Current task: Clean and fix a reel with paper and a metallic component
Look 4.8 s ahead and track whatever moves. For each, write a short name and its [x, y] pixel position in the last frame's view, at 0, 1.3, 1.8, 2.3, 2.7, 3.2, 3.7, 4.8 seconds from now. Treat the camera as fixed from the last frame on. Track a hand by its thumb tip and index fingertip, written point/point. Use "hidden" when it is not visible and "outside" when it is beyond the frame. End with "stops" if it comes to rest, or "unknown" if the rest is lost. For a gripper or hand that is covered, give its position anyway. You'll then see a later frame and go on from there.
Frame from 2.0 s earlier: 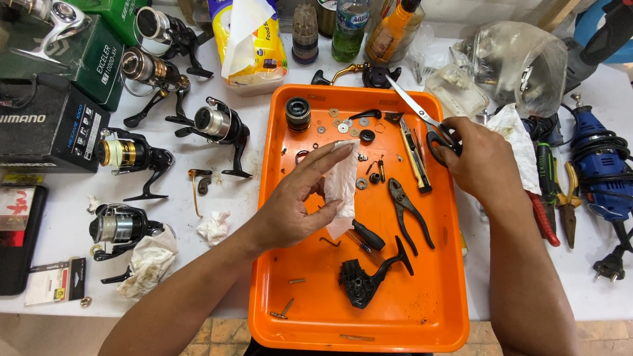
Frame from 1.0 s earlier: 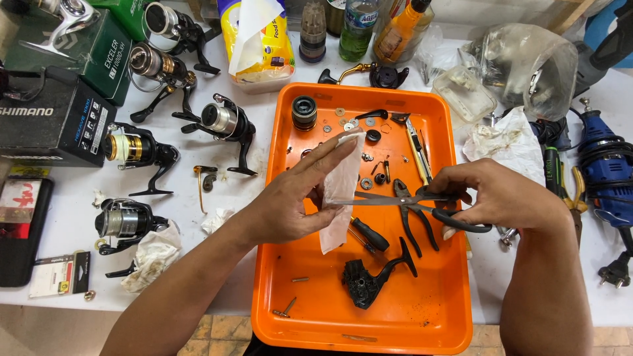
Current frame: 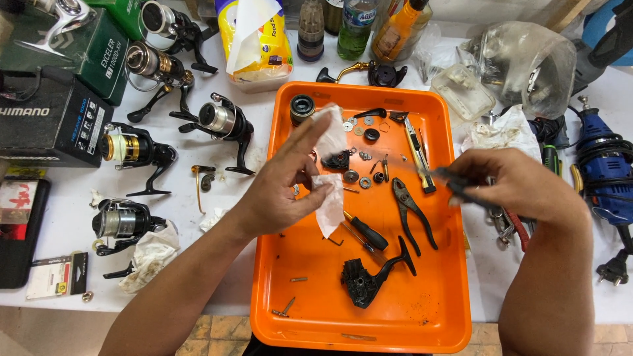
black-handled scissors: [435, 175] [441, 121] stops
white tissue piece for a swab: [331, 132] [344, 139] [343, 142] [374, 176] [366, 194] [361, 194] [362, 193] [362, 202]
flat white tissue piece: [329, 205] [348, 216] [421, 198] [423, 184] [426, 170] stops
left hand: [329, 186]/[339, 139] [346, 201]/[340, 133] [338, 197]/[341, 132] [351, 228]/[375, 166] [364, 215]/[371, 182] [354, 202]/[362, 192] [351, 204]/[362, 182] [354, 208]/[361, 188]
right hand: [453, 194]/[443, 183] [380, 210]/[376, 181] [423, 190]/[442, 196] [376, 201]/[373, 192] [374, 201]/[367, 194] [375, 199]/[368, 185] [373, 193]/[374, 189] [372, 199]/[369, 191]

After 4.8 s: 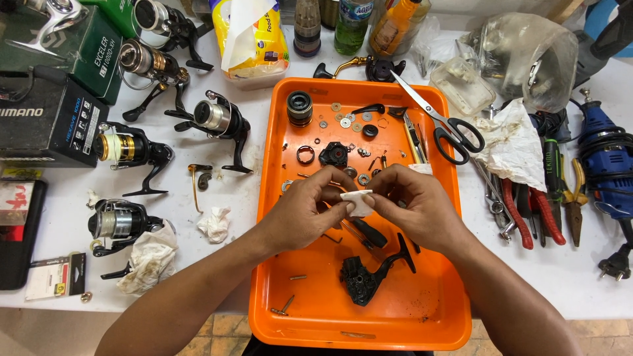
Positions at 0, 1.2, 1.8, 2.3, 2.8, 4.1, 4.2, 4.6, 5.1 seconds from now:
right hand: [367, 199]/[365, 190] [368, 207]/[365, 194] [372, 200]/[361, 195] [365, 202]/[359, 191] [365, 204]/[359, 195] [364, 208]/[354, 198] [361, 210]/[352, 198] [367, 197]/[358, 195] [361, 209]/[356, 196]

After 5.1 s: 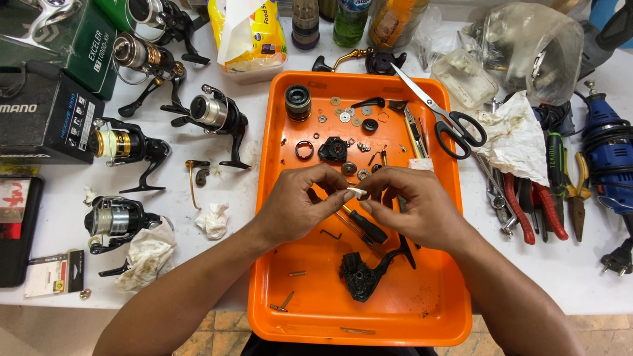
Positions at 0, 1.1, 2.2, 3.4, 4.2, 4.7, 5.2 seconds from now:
white tissue piece for a swab: [356, 192] [355, 194] [351, 185] [354, 196] [356, 205] [355, 198] [357, 196]
left hand: [350, 192]/[350, 187] [353, 196]/[355, 190] [346, 186]/[352, 179] [353, 197]/[355, 189] [359, 204]/[356, 204] [359, 203]/[354, 200] [353, 196]/[355, 190]

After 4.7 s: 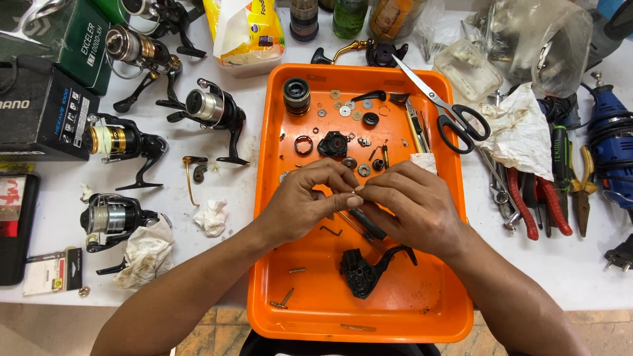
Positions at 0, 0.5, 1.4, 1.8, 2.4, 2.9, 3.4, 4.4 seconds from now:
black-handled scissors: [441, 103] [441, 103] [441, 103] [431, 97] [432, 93] [436, 96] [427, 93] [443, 103]
white tissue piece for a swab: [355, 193] [358, 191] [340, 169] [340, 171] [341, 172] [340, 171] [334, 165] [350, 183]
metal tweezers: [424, 130] [424, 130] [424, 130] [424, 130] hidden hidden [403, 115] [366, 185]
left hand: [360, 198]/[355, 195] [353, 191]/[356, 185] [336, 175]/[333, 173] [333, 178]/[334, 173] [335, 178]/[335, 173] [332, 177]/[335, 173] [329, 171]/[330, 166] [342, 184]/[347, 179]
right hand: [356, 195]/[357, 193] [364, 188]/[360, 189] [430, 120]/[439, 103] [435, 106]/[441, 92] [434, 115]/[436, 111] [426, 126]/[427, 124] [420, 112]/[424, 108] [369, 190]/[357, 187]

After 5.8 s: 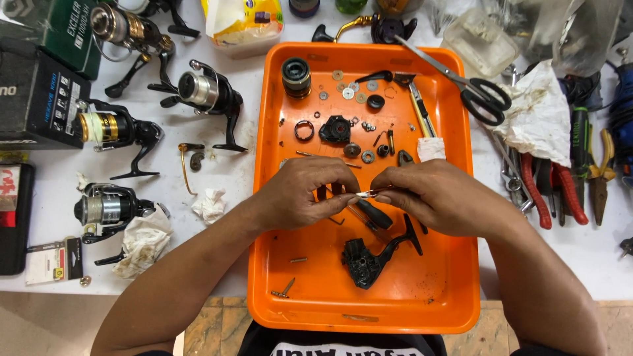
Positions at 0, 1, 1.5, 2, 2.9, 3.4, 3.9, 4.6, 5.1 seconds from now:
white tissue piece for a swab: [363, 195] [376, 190] [378, 187] [374, 199] hidden hidden hidden hidden hidden
metal tweezers: [377, 193] [390, 188] [396, 188] [392, 197] [371, 201] [374, 201] [374, 205] [364, 205] [371, 197]
black reel body housing: [368, 262] [370, 257] [367, 210] [357, 197] [359, 197] [361, 197] [362, 201] [357, 205] [360, 194]
left hand: [355, 196]/[358, 194] [349, 270]/[363, 237] [348, 229]/[367, 197] [347, 218]/[362, 183] [347, 213]/[374, 178] [353, 212]/[375, 174] [356, 215]/[378, 177] [352, 207]/[374, 179] [353, 206]/[372, 169]
right hand: [381, 190]/[371, 194] [396, 193]/[389, 188] [409, 195]/[393, 180] [407, 205]/[398, 191] [389, 203]/[382, 197] [385, 201]/[380, 200] [388, 201]/[381, 204] [387, 206]/[373, 203] [379, 194]/[370, 192]

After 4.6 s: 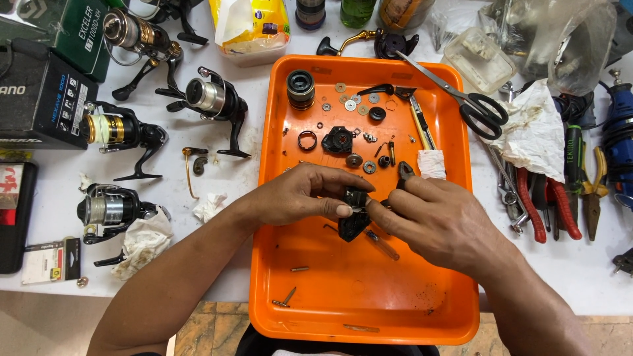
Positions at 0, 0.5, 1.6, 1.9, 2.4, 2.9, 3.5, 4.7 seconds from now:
metal tweezers: [363, 210] [370, 202] [378, 202] [377, 202] [381, 200] [375, 199] [379, 200] [372, 208]
black reel body housing: [356, 210] [359, 199] [359, 182] [360, 184] [359, 183] [359, 183] [360, 186] [361, 191]
left hand: [351, 211]/[373, 184] [352, 210]/[372, 175] [349, 192]/[364, 155] [350, 197]/[365, 160] [350, 198]/[362, 156] [353, 200]/[363, 159] [353, 201]/[367, 161] [352, 205]/[367, 167]
right hand: [386, 211]/[372, 208] [378, 199]/[370, 197] [383, 204]/[374, 198] [380, 202]/[373, 197] [388, 199]/[377, 194] [383, 203]/[379, 197] [389, 202]/[380, 197] [384, 210]/[378, 206]

